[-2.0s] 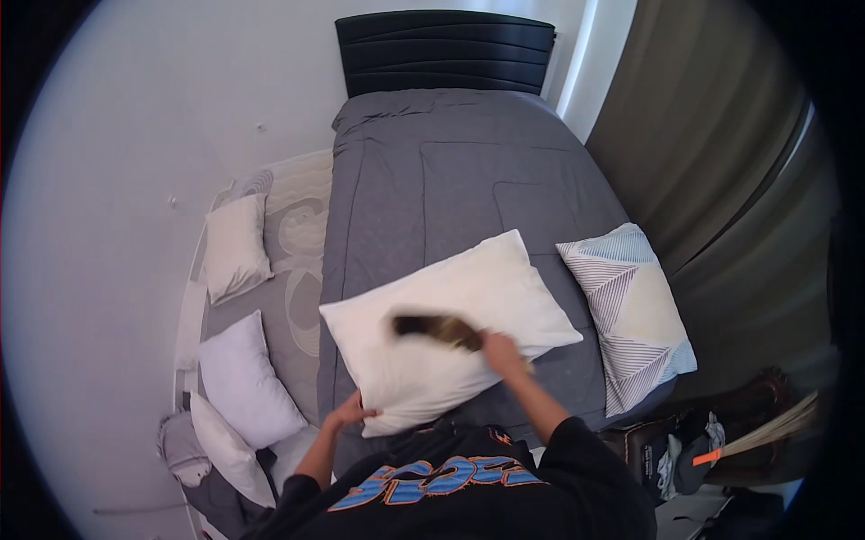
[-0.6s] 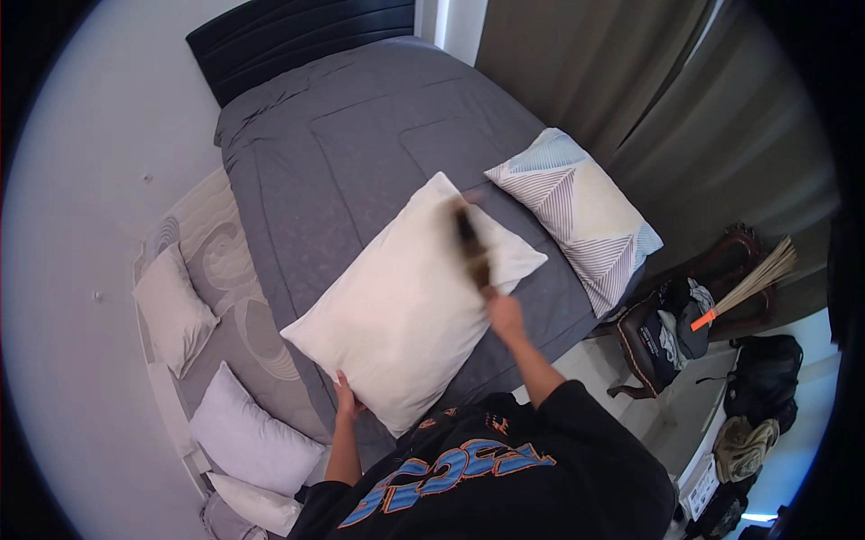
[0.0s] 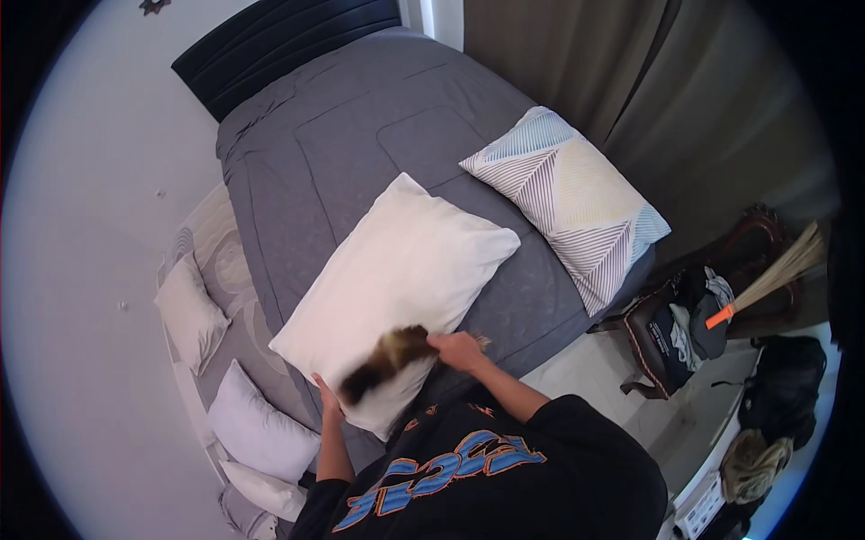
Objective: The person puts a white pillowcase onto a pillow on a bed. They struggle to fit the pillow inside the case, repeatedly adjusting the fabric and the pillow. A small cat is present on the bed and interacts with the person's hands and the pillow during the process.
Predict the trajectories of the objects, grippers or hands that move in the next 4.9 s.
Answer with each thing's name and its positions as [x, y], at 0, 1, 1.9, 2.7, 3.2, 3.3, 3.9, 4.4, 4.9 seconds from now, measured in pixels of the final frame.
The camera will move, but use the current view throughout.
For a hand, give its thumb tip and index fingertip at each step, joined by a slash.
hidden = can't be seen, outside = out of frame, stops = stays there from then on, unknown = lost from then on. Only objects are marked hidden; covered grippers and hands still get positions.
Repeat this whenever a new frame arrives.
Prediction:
large white pillow: [393, 300] [402, 309] [400, 315] [398, 304] [396, 298] [392, 301] [439, 316] [437, 327] [452, 353]
brown feather duster: [399, 351] [372, 258] [428, 190] [423, 361] [415, 333] [437, 309] [462, 258] [564, 253] [586, 236]
left hand: [313, 375]/[336, 371] [363, 383]/[321, 382] [400, 368]/[356, 363] [396, 369]/[352, 365] [305, 343]/[303, 349] [294, 339]/[292, 337] [355, 409]/[323, 399] [336, 425]/[318, 415] [349, 388]/[340, 390]
right hand: [446, 342]/[440, 335] [426, 272]/[429, 274] [439, 211]/[449, 215] [450, 323]/[449, 319] [462, 326]/[461, 318] [480, 313]/[480, 311] [518, 281]/[518, 281] [591, 282]/[591, 287] [558, 289]/[565, 284]

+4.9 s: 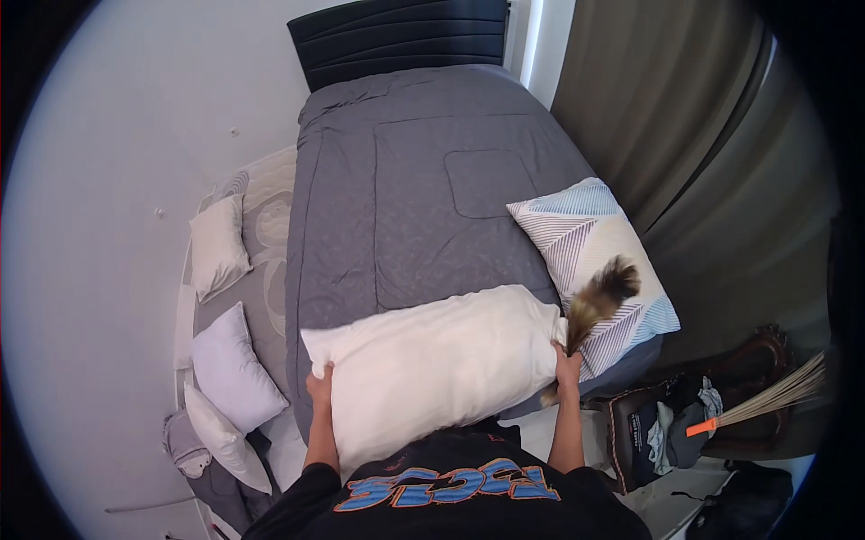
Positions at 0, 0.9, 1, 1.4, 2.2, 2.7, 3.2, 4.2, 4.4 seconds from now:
large white pillow: [435, 367] [395, 338] [394, 336] [390, 334] [387, 327] [394, 260] [429, 277] [451, 345] [441, 352]
brown feather duster: [595, 304] [492, 277] [391, 296] [501, 251] [480, 262] [536, 237] [576, 251] [608, 326] [579, 326]
left hand: [330, 363]/[322, 363] [305, 351]/[296, 351] [308, 348]/[298, 352] [304, 352]/[298, 351] [302, 319]/[304, 322] [294, 303]/[286, 292] [332, 351]/[319, 338] [361, 422]/[361, 416] [346, 375]/[339, 377]
right hand: [553, 343]/[561, 343] [482, 305]/[487, 312] [418, 330]/[423, 331] [484, 276]/[497, 286] [465, 300]/[499, 299] [512, 275]/[521, 275] [551, 277]/[546, 288] [586, 328]/[576, 335] [543, 347]/[561, 344]

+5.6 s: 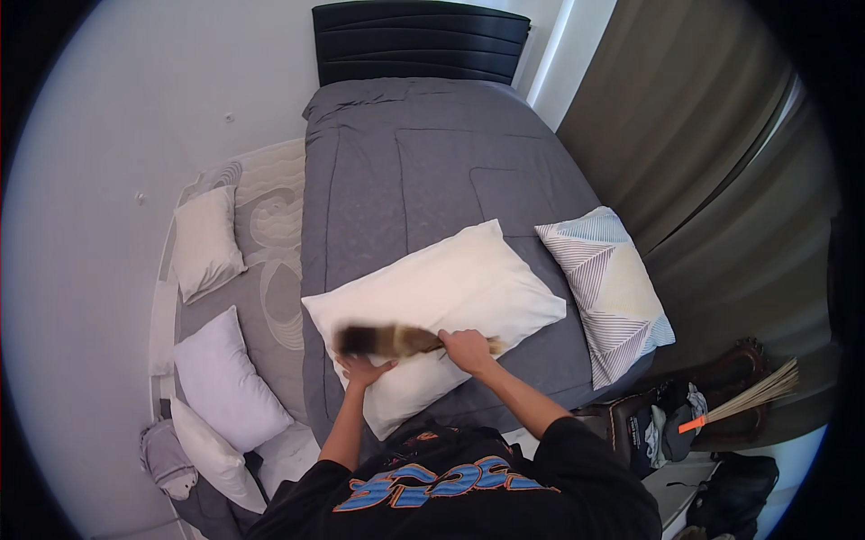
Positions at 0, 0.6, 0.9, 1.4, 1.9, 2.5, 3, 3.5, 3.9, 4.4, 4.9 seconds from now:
large white pillow: [430, 321] [433, 319] [427, 319] [434, 317] [441, 310] [477, 327] [480, 355] [489, 388] [440, 353] [431, 356] [429, 344]
brown feather duster: [399, 342] [404, 335] [522, 258] [580, 354] [519, 283] [591, 298] [619, 318] [604, 301] [566, 296] [545, 298] [523, 282]
left hand: [397, 364]/[349, 333] [396, 375]/[359, 340] [396, 366]/[348, 335] [347, 332]/[304, 324] [349, 295]/[345, 286] [380, 411]/[361, 381] [373, 478]/[368, 433] [378, 408]/[362, 413] [365, 387]/[333, 382] [339, 386]/[320, 392] [360, 345]/[329, 337]
right hand: [447, 341]/[449, 340] [445, 324]/[447, 324] [522, 280]/[525, 288] [570, 352]/[566, 364] [509, 313]/[511, 315] [596, 329]/[591, 336] [607, 339]/[595, 347] [588, 338]/[582, 335] [557, 330]/[551, 332] [541, 318]/[541, 327] [530, 302]/[536, 309]

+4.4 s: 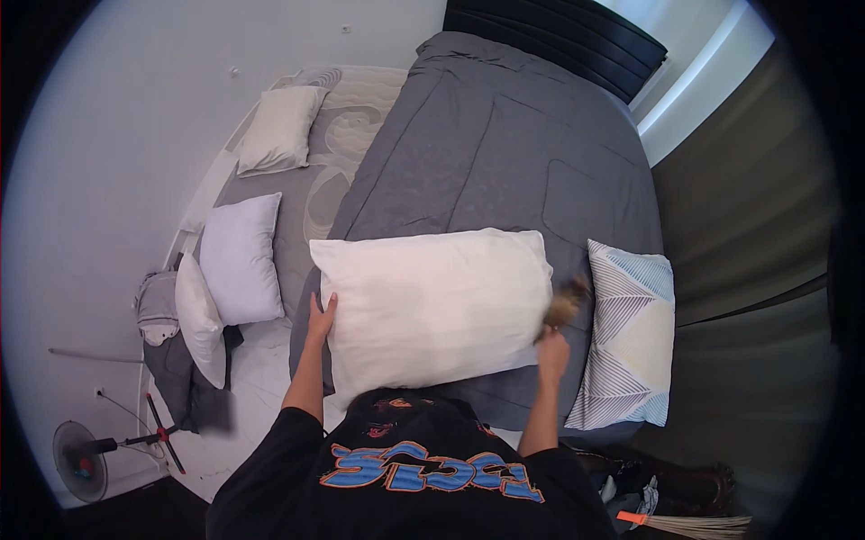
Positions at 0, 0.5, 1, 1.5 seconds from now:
large white pillow: [432, 310] [436, 297] [439, 296] [446, 299]
brown feather duster: [564, 309] [551, 283] [575, 334] [552, 411]
left hand: [335, 295]/[317, 294] [372, 268]/[349, 249] [367, 265]/[348, 250] [364, 260]/[347, 246]
right hand: [550, 326]/[547, 336] [547, 305]/[550, 316] [556, 353]/[554, 362] [536, 402]/[528, 414]

